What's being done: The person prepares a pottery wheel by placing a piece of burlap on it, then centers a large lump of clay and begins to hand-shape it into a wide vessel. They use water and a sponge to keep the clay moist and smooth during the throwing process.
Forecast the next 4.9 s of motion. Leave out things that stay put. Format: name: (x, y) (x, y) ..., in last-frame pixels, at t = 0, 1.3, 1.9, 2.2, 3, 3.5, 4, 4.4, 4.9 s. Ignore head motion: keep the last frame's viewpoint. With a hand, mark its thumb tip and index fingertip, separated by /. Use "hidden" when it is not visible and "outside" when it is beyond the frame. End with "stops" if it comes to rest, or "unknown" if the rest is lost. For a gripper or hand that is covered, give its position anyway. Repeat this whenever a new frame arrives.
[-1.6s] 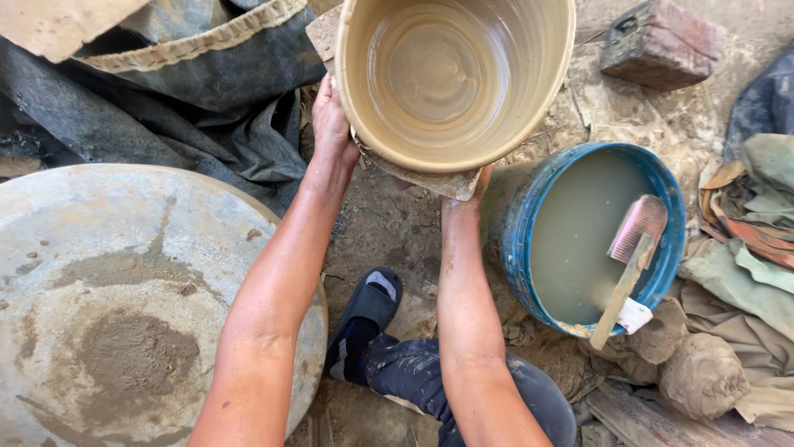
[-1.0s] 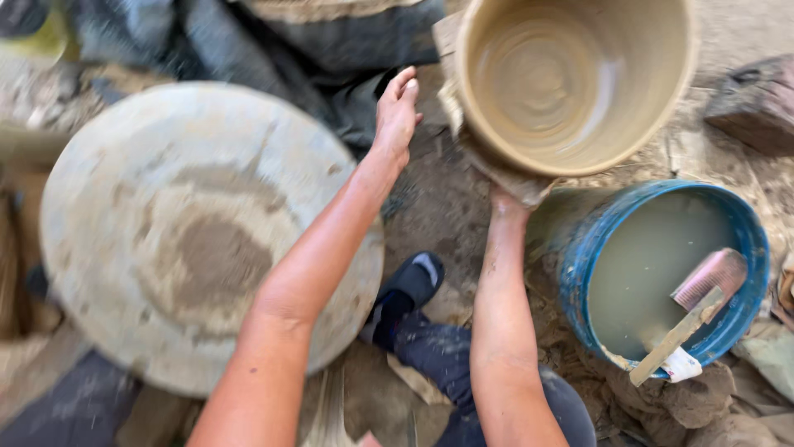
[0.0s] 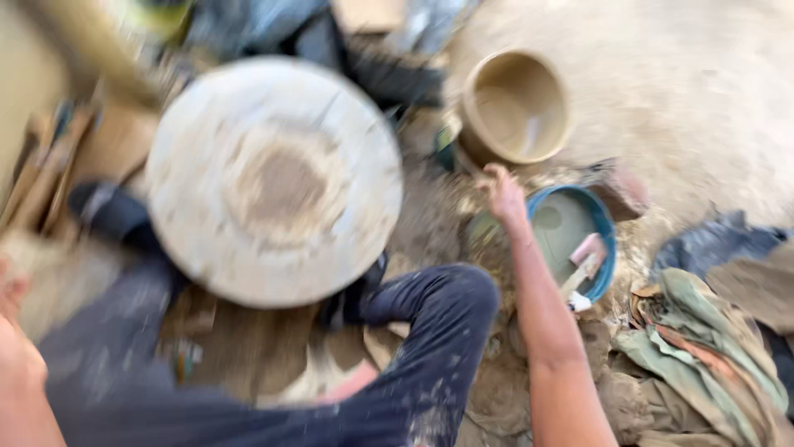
round pottery wheel: (275, 181) (294, 164) (293, 168) (296, 168) (297, 169) (283, 159) (284, 163) (282, 169) (285, 176)
left hand: (10, 259)/(5, 244) (248, 240)/(233, 258) (231, 245)/(232, 252) (302, 261)/(313, 272) (273, 256)/(271, 274) (205, 223)/(200, 243) (190, 206)/(191, 218) (202, 210)/(197, 218) (211, 237)/(202, 243)
right hand: (487, 177)/(483, 169) (418, 136)/(430, 90) (279, 176)/(287, 140) (283, 181)/(291, 144) (284, 194)/(296, 151) (281, 204)/(293, 159) (284, 204)/(296, 158) (284, 209)/(298, 166) (489, 182)/(506, 159)

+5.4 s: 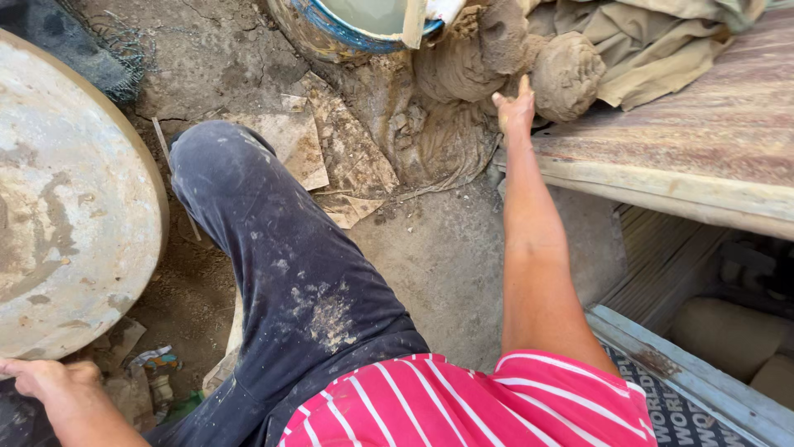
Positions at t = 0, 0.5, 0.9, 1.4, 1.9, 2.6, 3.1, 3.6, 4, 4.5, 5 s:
round pottery wheel: (43, 211) (46, 230) outside outside outside outside outside outside outside outside outside
small pinch of clay: hidden (513, 92) (282, 43) (81, 150) outside outside outside outside outside outside outside
left hand: outside/(13, 341) (6, 363)/(43, 345) (52, 326)/(78, 317) (87, 313)/(107, 308) (119, 299)/(152, 288) (145, 277)/(168, 271) (138, 280)/(161, 273) (115, 296)/(155, 288) (128, 298)/(166, 289) (136, 290)/(160, 280) (60, 335)/(96, 321)
right hand: (495, 94)/(525, 75) (502, 87)/(508, 92) (253, 61)/(251, 40) outside outside outside outside outside outside outside outside

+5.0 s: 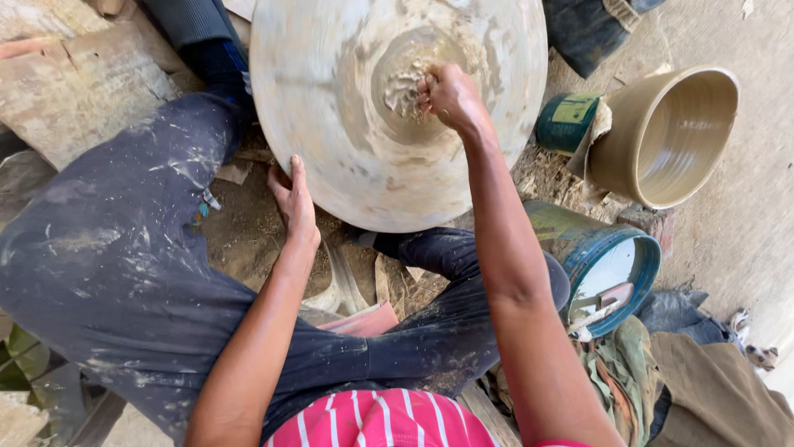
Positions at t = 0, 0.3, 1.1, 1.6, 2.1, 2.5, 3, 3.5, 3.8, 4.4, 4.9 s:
round pottery wheel: (398, 84) (398, 77) (397, 83) (428, 89) stops
frayed burlap piece: hidden hidden hidden hidden outside outside (87, 422) (378, 203) (510, 104) (460, 88) (455, 85)
small pinch of clay: (408, 91) (410, 89) (431, 80) (431, 80) (431, 80) (431, 80) (431, 80) (431, 80) hidden hidden hidden
left hand: (292, 155)/(272, 154) (295, 149)/(273, 150) (258, 107)/(237, 104) (315, 121)/(293, 112) (176, 369)/(114, 345) outside unknown
right hand: (429, 75)/(418, 91) (428, 70)/(418, 88) (392, 128)/(428, 90) (401, 135)/(424, 96) (443, 199)/(455, 169) (459, 194)/(467, 171) (470, 206)/(480, 182) (495, 210)/(510, 188) (494, 193)/(502, 175) (482, 178)/(499, 161) (474, 155)/(500, 139)

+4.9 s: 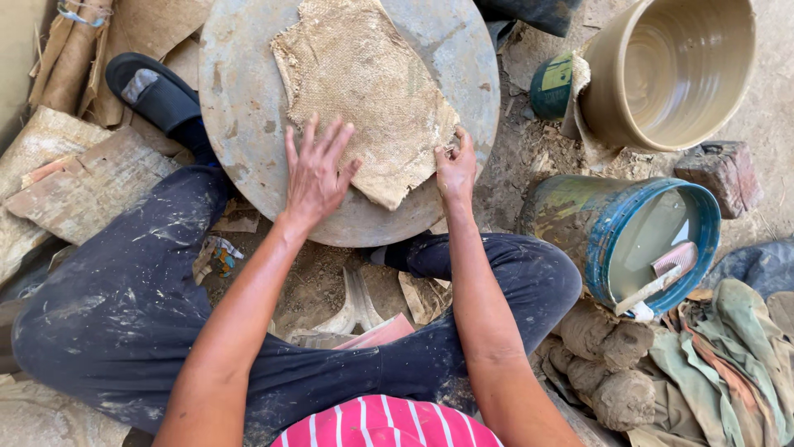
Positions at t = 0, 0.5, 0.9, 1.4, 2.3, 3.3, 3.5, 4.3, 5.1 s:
frayed burlap piece: (363, 99) (364, 92) (359, 80) (366, 90) stops
large lump of clay: (624, 399) (624, 399) (624, 399) (624, 399) (624, 399) (624, 399) (612, 352) (594, 356) (498, 368)
left hand: (357, 159)/(348, 125) (326, 127)/(283, 69) (323, 131)/(282, 73) (321, 137)/(279, 80) unknown
right hand: (436, 149)/(457, 126) (439, 146)/(469, 122) (324, 88)/(352, 33) (346, 76)/(363, 27) (723, 348)/(722, 331) (591, 351)/(582, 345) (585, 343)/(572, 334) (572, 355)/(563, 348) (522, 368)/(505, 345)

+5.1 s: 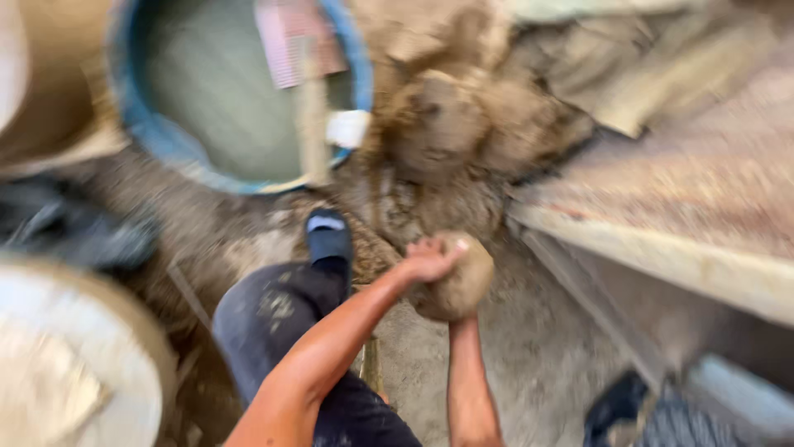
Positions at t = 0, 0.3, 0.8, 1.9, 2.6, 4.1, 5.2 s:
round pottery wheel: (68, 366) (68, 366) (68, 366) (68, 366) (138, 335) (120, 340) (170, 304)
large lump of clay: (452, 276) (435, 375) outside (66, 360) (79, 395) stops
left hand: (463, 245)/(441, 231) (426, 292)/(419, 242) outside (67, 386)/(54, 371) outside/(157, 430) (186, 411)/(210, 384) (248, 375)/(282, 349)
right hand: (471, 248)/(454, 233) (423, 351)/(410, 317) outside (44, 321)/(43, 306) (241, 214)/(220, 163) (418, 138)/(423, 160) (43, 396)/(18, 380)

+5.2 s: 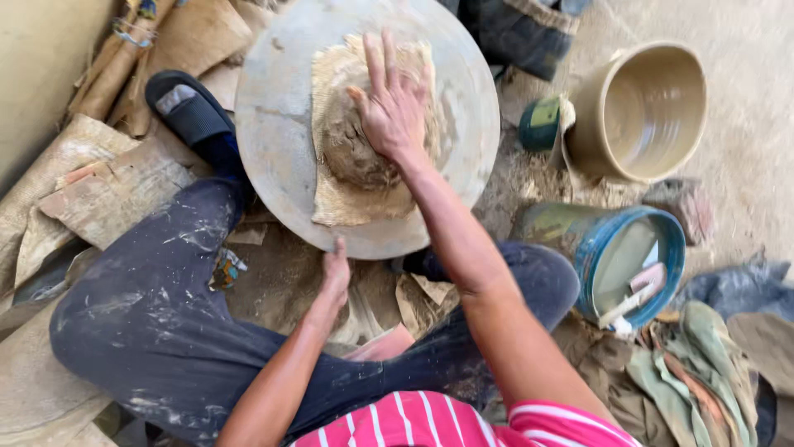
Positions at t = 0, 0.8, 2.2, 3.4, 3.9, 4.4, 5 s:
round pottery wheel: (367, 127) (377, 117) (337, 114) (361, 118) (355, 88) stops
large lump of clay: (370, 132) (370, 132) (370, 132) (370, 132) (370, 132) (382, 105) (374, 110)
left hand: (339, 238)/(339, 246) (345, 227)/(341, 237) (332, 247)/(332, 251) (284, 201)/(276, 201) (345, 76)/(326, 36) (375, 71)/(372, 42) (333, 105)/(324, 75)
right hand: (376, 80)/(386, 48) (397, 80)/(416, 44) (335, 66)/(355, 12) (358, 82)/(380, 43) (380, 106)/(410, 46) (406, 96)/(404, 50) (394, 99)/(410, 36)

